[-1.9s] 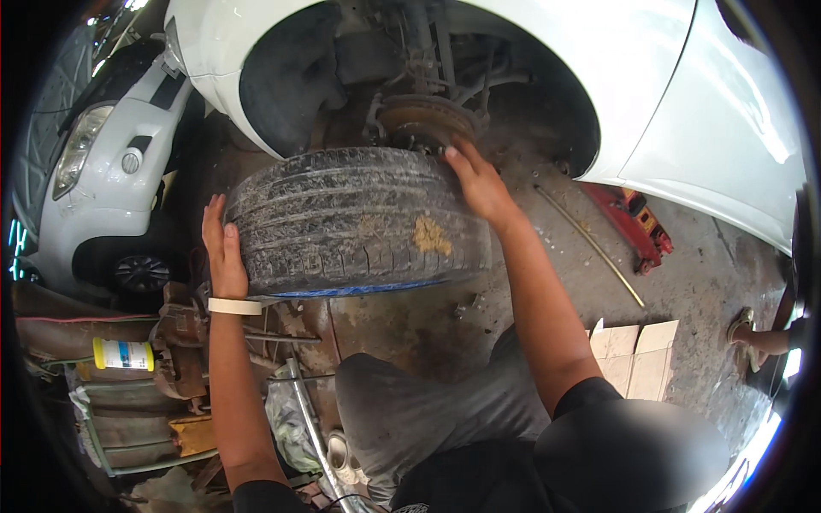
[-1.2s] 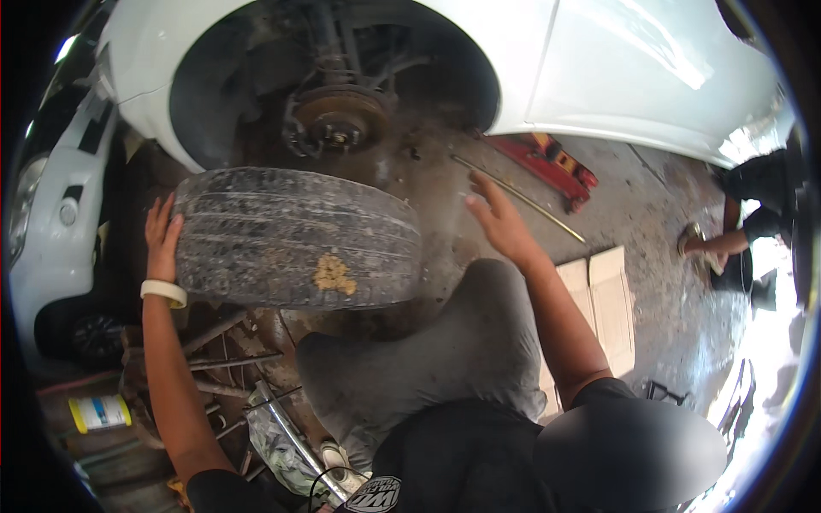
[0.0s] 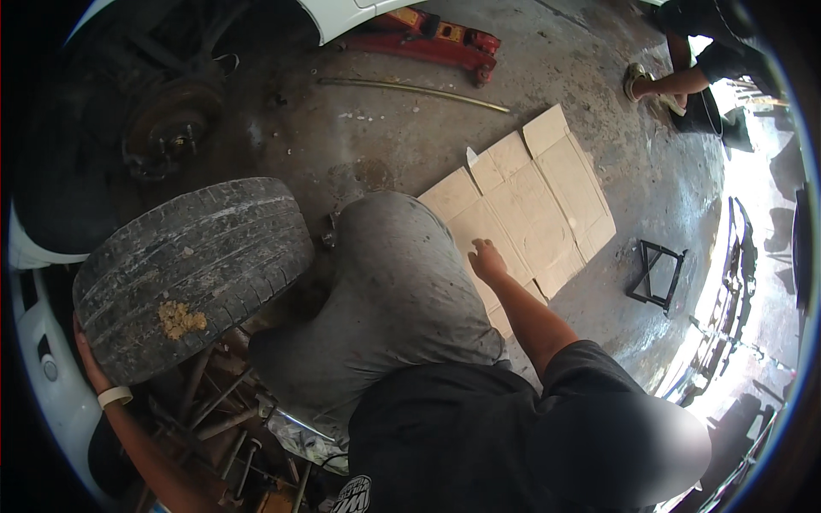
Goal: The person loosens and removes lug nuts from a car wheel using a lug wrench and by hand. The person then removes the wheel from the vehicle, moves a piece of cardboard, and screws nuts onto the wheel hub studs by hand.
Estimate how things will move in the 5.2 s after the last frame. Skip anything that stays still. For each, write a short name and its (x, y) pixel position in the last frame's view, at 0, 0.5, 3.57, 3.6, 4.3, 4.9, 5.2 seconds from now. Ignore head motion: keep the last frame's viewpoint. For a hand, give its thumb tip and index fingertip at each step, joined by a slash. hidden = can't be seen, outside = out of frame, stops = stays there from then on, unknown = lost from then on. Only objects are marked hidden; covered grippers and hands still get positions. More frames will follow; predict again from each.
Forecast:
car wheel with muddy tire and blue rim: (192, 276) (183, 269) (197, 298) (197, 299) (200, 292) (206, 307) (205, 308)
flattened cardboard box: (523, 215) (519, 220) (485, 177) (486, 177) (453, 153) (322, 102) (300, 79)
left hand: (76, 332)/(77, 311) (88, 327)/(80, 311) (73, 350)/(72, 327) (73, 350)/(72, 327) (72, 344)/(71, 317) stops
right hand: (472, 257)/(475, 243) (442, 198)/(446, 188) (541, 244)/(537, 241) (543, 244)/(539, 241) (587, 193)/(588, 178) (423, 99)/(423, 86) (373, 72)/(376, 61)

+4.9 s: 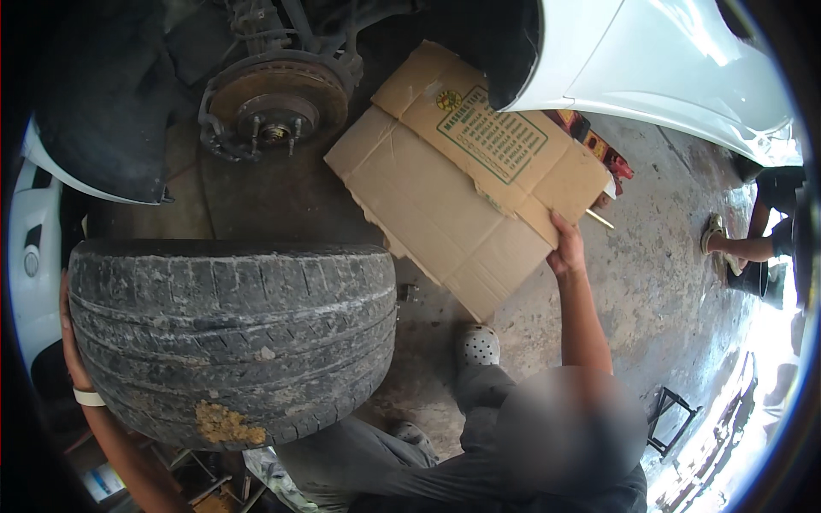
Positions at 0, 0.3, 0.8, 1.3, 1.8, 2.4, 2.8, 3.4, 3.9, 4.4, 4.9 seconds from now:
car wheel with muddy tire and blue rim: (233, 340) (232, 342) (233, 342) (232, 342) (231, 341) (236, 343) (241, 331) (196, 327) (202, 336) stops
flattened cardboard box: (464, 177) (446, 136) (504, 239) (516, 258) (498, 236) (439, 131) (414, 126) stops
right hand: (554, 212)/(555, 195) (514, 158)/(517, 145) (591, 296)/(588, 282) (603, 326)/(599, 310) (586, 289)/(581, 274) (497, 153)/(495, 154) (402, 229)/(401, 215) (181, 262)/(198, 253) (425, 261)/(425, 262) (423, 300)/(428, 300) (406, 280)/(416, 276)

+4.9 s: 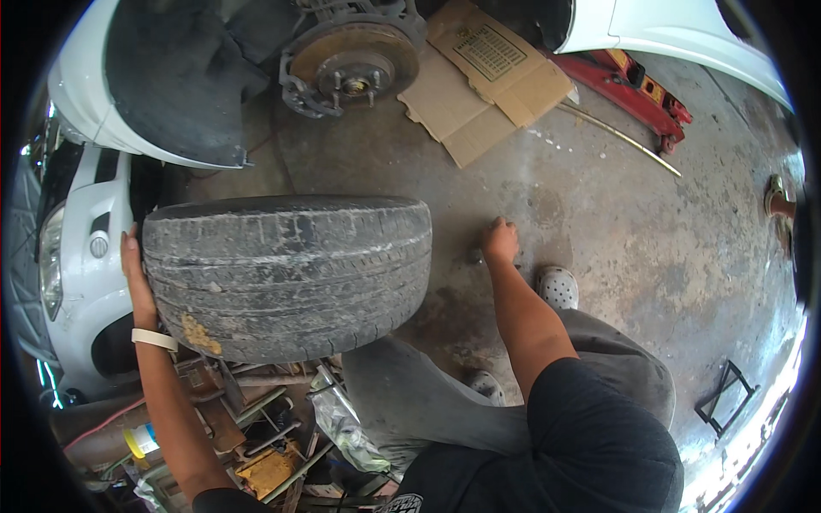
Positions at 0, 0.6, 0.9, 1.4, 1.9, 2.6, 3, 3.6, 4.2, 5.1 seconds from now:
metal lug nut: (495, 226) (378, 93) (372, 90) (372, 90) (375, 87) (370, 87) (370, 82) (379, 85) stops
right hand: (487, 226)/(497, 222) (374, 95)/(382, 97) (369, 90)/(376, 93) (369, 85)/(368, 93) (382, 86)/(382, 90) (378, 81)/(368, 94) (379, 78)/(372, 93) (376, 75)/(370, 92) (385, 72)/(376, 88) (381, 75)/(378, 88)

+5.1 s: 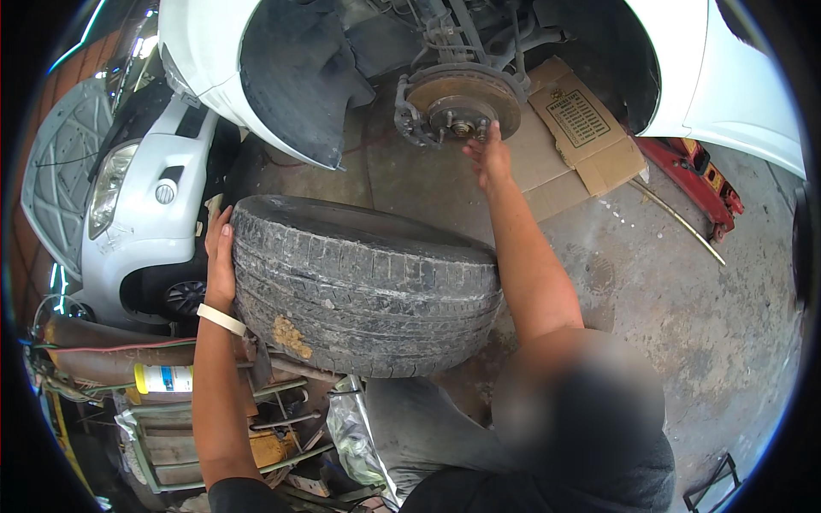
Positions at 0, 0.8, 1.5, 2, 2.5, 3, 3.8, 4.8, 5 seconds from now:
right hand: (483, 124)/(476, 134) (487, 122)/(478, 134) (484, 123)/(471, 134) (484, 120)/(471, 133) (486, 123)/(466, 135) (497, 167)/(492, 183) (543, 296)/(549, 292) (468, 149)/(469, 154) (472, 147)/(470, 150)

